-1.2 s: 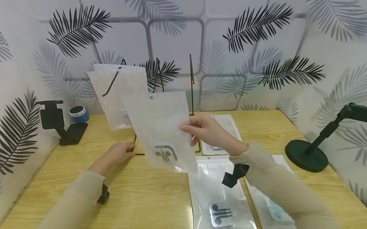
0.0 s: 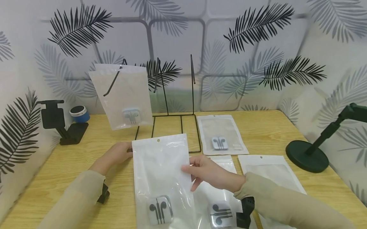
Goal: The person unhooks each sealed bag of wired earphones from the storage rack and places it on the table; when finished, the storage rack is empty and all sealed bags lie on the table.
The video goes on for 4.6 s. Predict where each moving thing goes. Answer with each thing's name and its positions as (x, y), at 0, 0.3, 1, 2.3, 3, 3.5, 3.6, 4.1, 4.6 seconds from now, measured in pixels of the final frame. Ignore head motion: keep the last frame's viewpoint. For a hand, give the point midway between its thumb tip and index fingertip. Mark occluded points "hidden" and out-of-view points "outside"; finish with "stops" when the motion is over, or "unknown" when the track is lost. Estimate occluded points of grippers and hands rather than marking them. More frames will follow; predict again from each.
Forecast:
sealed bag with black earphones: (162, 183) (164, 188) (160, 193) stops
right hand: (184, 168) (190, 169) (185, 173) (192, 165) (196, 139) (192, 149) stops

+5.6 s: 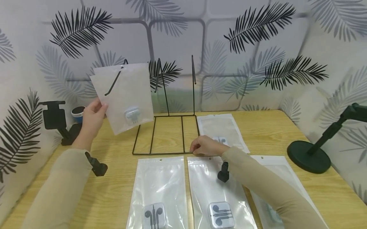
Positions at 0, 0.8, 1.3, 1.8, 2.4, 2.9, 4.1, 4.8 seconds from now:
sealed bag with light blue earphones: (124, 100) (122, 106) (120, 111) (118, 118) (114, 125) (107, 138) (95, 177) (95, 193)
left hand: (115, 101) (115, 106) (111, 111) (108, 116) (104, 124) (98, 134) (90, 162) (87, 177)

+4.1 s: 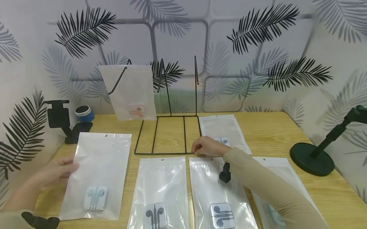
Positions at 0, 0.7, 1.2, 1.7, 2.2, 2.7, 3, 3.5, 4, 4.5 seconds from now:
sealed bag with light blue earphones: (98, 176) (98, 191) (100, 197) stops
left hand: (93, 161) (89, 175) (90, 185) (90, 188) (89, 168) (97, 133) (104, 114) (113, 93) (116, 94) (122, 98)

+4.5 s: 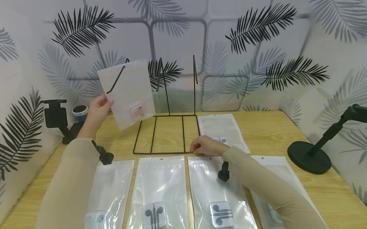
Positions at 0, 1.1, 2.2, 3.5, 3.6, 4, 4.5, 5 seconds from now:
sealed bag with pink earphones: (128, 94) (124, 101) (117, 115) (108, 129) (106, 130) (79, 125) (90, 125) (98, 126)
left hand: (121, 97) (119, 102) (110, 115) (98, 129) (96, 129) (70, 127) unknown

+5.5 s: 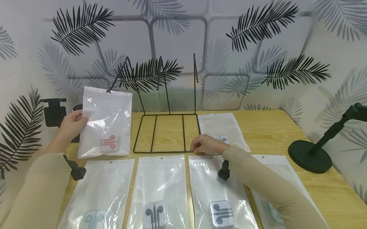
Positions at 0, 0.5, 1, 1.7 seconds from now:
sealed bag with pink earphones: (106, 123) (107, 125) (107, 130) (112, 135)
left hand: (96, 113) (97, 111) (98, 119) (111, 130)

